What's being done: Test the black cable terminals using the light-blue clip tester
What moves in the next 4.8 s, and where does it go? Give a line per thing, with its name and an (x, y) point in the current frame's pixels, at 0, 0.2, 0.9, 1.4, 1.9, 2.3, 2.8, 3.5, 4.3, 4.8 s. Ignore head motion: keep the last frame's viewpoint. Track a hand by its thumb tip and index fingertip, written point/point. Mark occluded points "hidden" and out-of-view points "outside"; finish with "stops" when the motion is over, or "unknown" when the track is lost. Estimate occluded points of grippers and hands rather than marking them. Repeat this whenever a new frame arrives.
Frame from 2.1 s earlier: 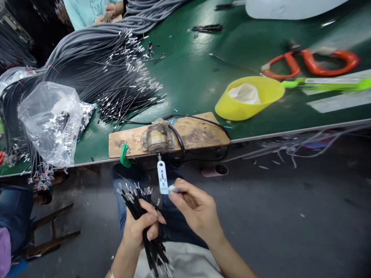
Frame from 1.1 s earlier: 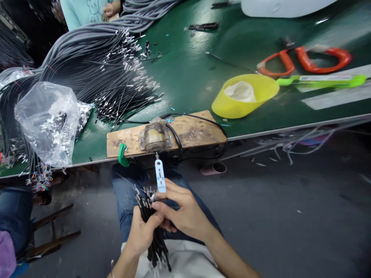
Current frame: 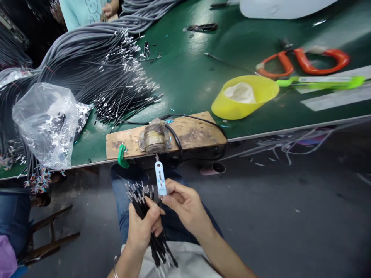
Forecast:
bundle of black cables: (150, 222) (150, 224) (145, 223) (147, 223) (149, 224) (142, 215) (144, 211) (146, 215) (148, 219) (143, 223)
yellow scoop with white powder: (243, 97) (243, 97) (243, 97) (243, 97) (243, 97) (243, 97) (243, 97) (243, 97) (233, 85) (233, 89)
left hand: (158, 204)/(157, 214) (162, 207)/(157, 215) (151, 202)/(152, 209) (152, 202)/(154, 210) (152, 202)/(149, 210) (157, 208)/(153, 208) (160, 198)/(158, 198) unknown
right hand: (159, 194)/(162, 202) (164, 196)/(164, 202) (164, 186)/(162, 195) (163, 195)/(165, 203) (162, 195)/(164, 202) (160, 188)/(157, 193) (160, 157)/(149, 173) (224, 126)/(237, 113) (212, 93)/(229, 86) (210, 98)/(240, 81)

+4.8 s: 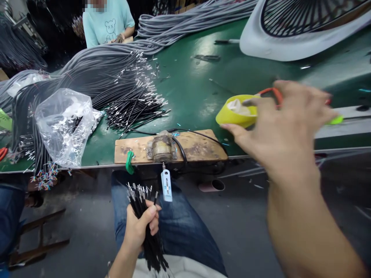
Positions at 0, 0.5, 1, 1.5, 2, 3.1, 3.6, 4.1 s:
bundle of black cables: (147, 228) (151, 229) (155, 229) (153, 227) (144, 216) (149, 220) (153, 232) (155, 230)
yellow scoop with white powder: (239, 112) (248, 111) stops
left hand: (154, 206)/(155, 207) (161, 210)/(157, 208) (161, 208)/(164, 220) (167, 210)/(165, 221) (166, 215)/(161, 215) (166, 211)/(169, 214) (162, 211)/(163, 218) (167, 214)/(160, 220)
right hand: (218, 118)/(245, 106) (165, 194)/(171, 209) (171, 197)/(162, 201) (169, 202)/(169, 210) (171, 171)/(165, 182) (162, 204)/(162, 206) (164, 201)/(161, 209) (166, 203)/(164, 207)

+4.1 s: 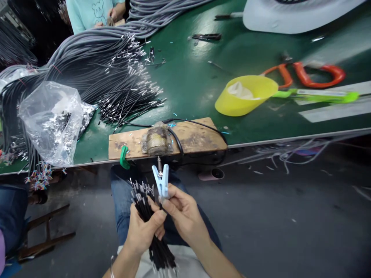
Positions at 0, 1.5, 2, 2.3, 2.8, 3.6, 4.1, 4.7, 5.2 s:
bundle of black cables: (151, 225) (147, 227) (139, 211) (142, 208) (145, 215) (150, 227) (149, 224) (144, 214) (141, 210)
left hand: (162, 209)/(157, 215) (155, 208)/(156, 216) (160, 210)/(155, 208) (161, 199)/(159, 201) (161, 208)/(165, 213) (160, 206)/(157, 209) (162, 206)/(160, 218) (166, 210)/(163, 210) (161, 201)/(159, 202)
right hand: (161, 198)/(159, 203) (163, 206)/(161, 209) (164, 165)/(155, 176) (167, 162)/(151, 175) (158, 201)/(158, 200) (163, 198)/(160, 205) (161, 199)/(165, 207) (163, 202)/(165, 206) (161, 165)/(150, 176)

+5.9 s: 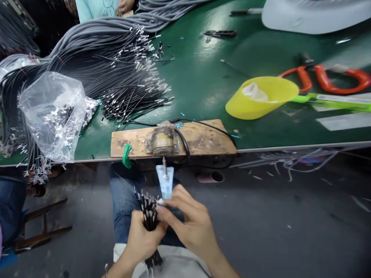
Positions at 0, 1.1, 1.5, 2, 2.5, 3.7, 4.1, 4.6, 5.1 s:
bundle of black cables: (151, 226) (150, 230) (151, 225) (142, 215) (143, 210) (145, 221) (148, 219) (151, 224) (151, 223)
left hand: (172, 219)/(171, 233) (159, 208)/(159, 220) (163, 209)/(164, 217) (169, 216)/(164, 213) (163, 202)/(160, 203) (165, 210)/(161, 215) (162, 206)/(160, 211) (164, 206)/(166, 220) (165, 208)/(163, 218)
right hand: (161, 206)/(164, 212) (164, 202)/(162, 201) (175, 203)/(171, 209) (176, 173)/(163, 179) (178, 162)/(155, 168) (155, 199)/(158, 209) (165, 198)/(160, 208) (169, 201)/(164, 201) (172, 202)/(169, 207)

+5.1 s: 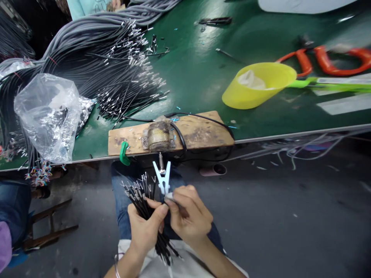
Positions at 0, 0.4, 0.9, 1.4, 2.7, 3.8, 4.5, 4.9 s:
bundle of black cables: (151, 219) (145, 213) (137, 209) (140, 206) (150, 220) (142, 206) (145, 216) (149, 223)
left hand: (164, 203)/(163, 213) (160, 203)/(161, 207) (156, 205)/(153, 204) (158, 200)/(159, 202) (166, 207)/(164, 220) (157, 197)/(150, 196) (162, 210)/(169, 215) (158, 208)/(153, 206)
right hand: (170, 197)/(167, 202) (165, 196)/(165, 201) (169, 162)/(150, 168) (175, 160)/(156, 167) (165, 197)/(164, 206) (166, 163)/(154, 175) (163, 204)/(165, 205) (162, 197)/(163, 208)

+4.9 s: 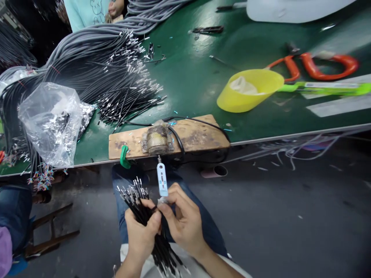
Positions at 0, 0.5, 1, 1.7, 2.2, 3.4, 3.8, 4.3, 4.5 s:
bundle of black cables: (150, 225) (153, 223) (153, 226) (140, 213) (144, 209) (149, 221) (149, 221) (147, 220) (146, 217)
left hand: (159, 210)/(154, 209) (156, 202)/(158, 212) (155, 199)/(160, 214) (160, 206)/(160, 208) (161, 198)/(161, 202) (159, 205)/(163, 216) (164, 207)/(163, 220) (157, 201)/(159, 210) (160, 203)/(161, 212)
right hand: (162, 199)/(163, 210) (163, 199)/(158, 205) (164, 201)/(162, 206) (162, 198)/(158, 198) (163, 164)/(149, 175) (163, 197)/(157, 203) (166, 197)/(164, 202) (171, 201)/(166, 204) (170, 200)/(165, 193)

